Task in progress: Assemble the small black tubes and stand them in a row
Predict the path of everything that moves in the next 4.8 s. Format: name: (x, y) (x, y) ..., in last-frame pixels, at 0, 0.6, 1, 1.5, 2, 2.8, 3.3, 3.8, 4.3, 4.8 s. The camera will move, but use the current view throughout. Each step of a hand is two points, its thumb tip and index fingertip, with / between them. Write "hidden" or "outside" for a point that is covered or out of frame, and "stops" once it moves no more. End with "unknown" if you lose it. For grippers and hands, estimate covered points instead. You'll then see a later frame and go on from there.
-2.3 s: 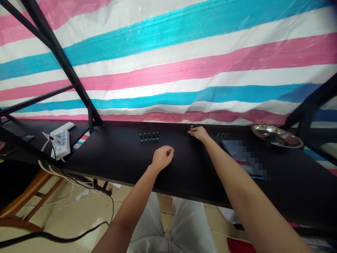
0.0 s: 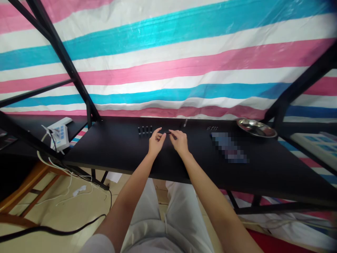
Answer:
small black tube: (166, 133) (170, 135) (170, 136) (170, 137) (169, 137) (170, 132) (167, 135) (169, 138) (182, 127) hidden
left hand: (165, 134)/(162, 128) (167, 136)/(166, 134) (167, 137)/(167, 135) (167, 138)/(167, 138) (164, 134)/(163, 143) (166, 136)/(163, 136) (165, 136)/(166, 135) (167, 138)/(170, 137) (166, 139)/(168, 141) (167, 139)/(168, 142)
right hand: (170, 134)/(168, 131) (174, 135)/(171, 130) (177, 132)/(174, 139) (175, 133)/(174, 140) (174, 133)/(174, 141) (176, 132)/(174, 134) (166, 140)/(165, 139) (168, 140)/(171, 142) (182, 129)/(184, 130) (181, 128)/(181, 129)

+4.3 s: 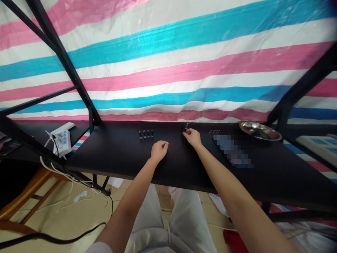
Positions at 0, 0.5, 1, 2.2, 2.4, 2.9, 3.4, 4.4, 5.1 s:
small black tube: (152, 134) (152, 134) (152, 134) (152, 134) (152, 134) (152, 134) (155, 131) (166, 121) (165, 123)
left hand: (167, 143)/(169, 146) (169, 143)/(170, 146) (168, 143)/(170, 146) (168, 143)/(169, 146) (167, 143)/(169, 146) (160, 139)/(153, 129) (155, 137)/(154, 130) (163, 123)/(163, 120) (157, 124)/(158, 126)
right hand: (184, 133)/(185, 134) (182, 132)/(183, 133) (182, 132)/(183, 133) (186, 134)/(185, 132) (187, 134)/(187, 132) (188, 135)/(186, 132) (184, 136)/(182, 134) (174, 117)/(171, 119) (173, 121)/(172, 123)

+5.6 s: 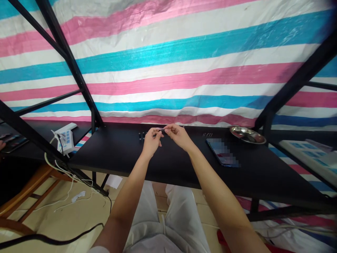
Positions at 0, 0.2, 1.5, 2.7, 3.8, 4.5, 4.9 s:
small black tube: (163, 129) (162, 131) (180, 136) (183, 134) stops
small black tube: (148, 135) (148, 135) (148, 135) (148, 135) hidden (165, 134) (167, 131)
left hand: (162, 131)/(161, 131) (162, 133)/(161, 132) (159, 144)/(158, 146) (159, 146)/(158, 148) (153, 137)/(149, 132) (167, 132)/(165, 133) (165, 132)/(164, 132)
right hand: (164, 130)/(164, 130) (163, 135)/(163, 134) (180, 136)/(181, 138) (183, 138)/(183, 137) (180, 140)/(179, 139) (170, 130)/(168, 131) (171, 126)/(169, 129)

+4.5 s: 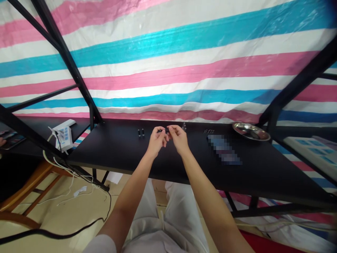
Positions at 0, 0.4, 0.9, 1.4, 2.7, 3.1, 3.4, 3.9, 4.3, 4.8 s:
small black tube: (164, 131) (166, 128) (166, 125) (161, 130) (179, 135) (180, 136) (184, 134) stops
left hand: (166, 129)/(164, 130) (164, 129)/(163, 129) (163, 132)/(160, 132) (161, 131)/(161, 130) (153, 138)/(156, 142) (155, 140)/(157, 144) (156, 140)/(157, 144) (154, 141)/(156, 138) (143, 131)/(143, 126) (149, 128)/(149, 129)
right hand: (169, 127)/(167, 128) (170, 123)/(168, 126) (173, 124)/(171, 123) (162, 134)/(161, 133) (179, 135)/(180, 137) (180, 136)/(180, 137) (183, 137)/(183, 136) (185, 137)/(188, 135) (184, 136)/(184, 135) (182, 136)/(182, 135)

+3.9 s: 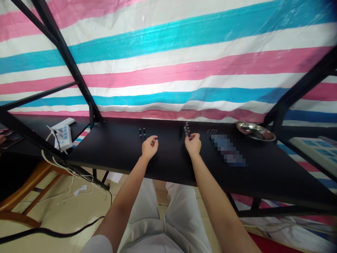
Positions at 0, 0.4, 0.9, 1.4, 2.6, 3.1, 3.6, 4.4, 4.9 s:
small black tube: (144, 131) (144, 131) (151, 130) (168, 127) (168, 129) (170, 126) (177, 130) (193, 140) (187, 138)
left hand: (156, 140)/(158, 137) (145, 130)/(144, 126) (150, 127)/(151, 128) (165, 127)/(164, 128) (161, 127)/(161, 131) (165, 127)/(163, 126) (171, 121)/(169, 120) (181, 138)/(180, 137) (182, 140)/(180, 139)
right hand: (188, 137)/(191, 134) (187, 136)/(187, 135) (185, 135)/(185, 134) (175, 124)/(172, 125) (175, 128)/(172, 127) (180, 126)/(177, 126) (176, 133)/(175, 131) (192, 142)/(192, 141) (187, 140)/(187, 140)

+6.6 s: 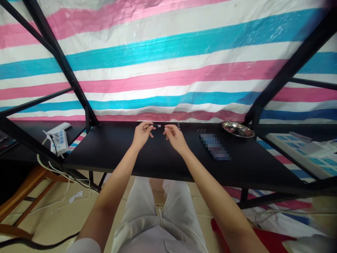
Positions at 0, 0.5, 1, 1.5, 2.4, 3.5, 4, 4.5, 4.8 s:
small black tube: (157, 126) (160, 123) (162, 123) (162, 122) (186, 134) (179, 142) (179, 142) (171, 138) (163, 132)
left hand: (153, 126)/(153, 124) (158, 123)/(156, 120) (157, 117)/(157, 123) (157, 118)/(156, 121) (167, 135)/(166, 134) (176, 142)/(173, 137) (175, 142)/(175, 139) (159, 133)/(157, 132) (155, 132)/(153, 130)
right hand: (166, 129)/(165, 127) (166, 121)/(167, 122) (168, 120)/(169, 121) (167, 124)/(165, 121) (186, 135)/(186, 134) (180, 142)/(180, 142) (180, 142)/(180, 142) (169, 140)/(168, 140) (163, 136)/(162, 136)

